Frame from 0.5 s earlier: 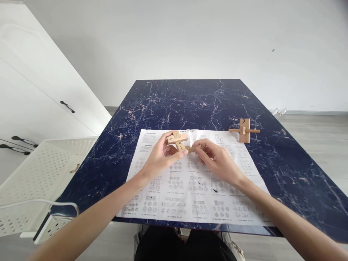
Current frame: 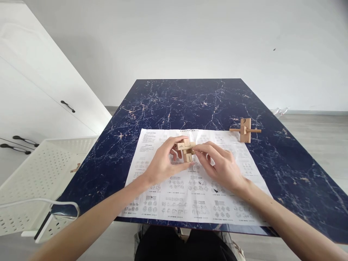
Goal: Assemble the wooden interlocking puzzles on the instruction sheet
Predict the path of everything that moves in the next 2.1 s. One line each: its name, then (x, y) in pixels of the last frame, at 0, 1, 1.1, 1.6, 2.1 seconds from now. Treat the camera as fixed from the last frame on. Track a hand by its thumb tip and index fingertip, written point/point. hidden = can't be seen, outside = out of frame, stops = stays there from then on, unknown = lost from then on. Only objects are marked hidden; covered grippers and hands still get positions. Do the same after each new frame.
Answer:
light wooden burr puzzle: (185, 150) (189, 153) (189, 155) (190, 159) (210, 130)
left hand: (196, 164)/(190, 140) (198, 171)/(194, 140) (198, 174)/(195, 142) (197, 180)/(199, 145) (186, 150)/(182, 138)
right hand: (198, 154)/(193, 151) (199, 152)/(196, 149) (199, 153)/(196, 155) (197, 154)/(197, 170) (211, 134)/(212, 143)

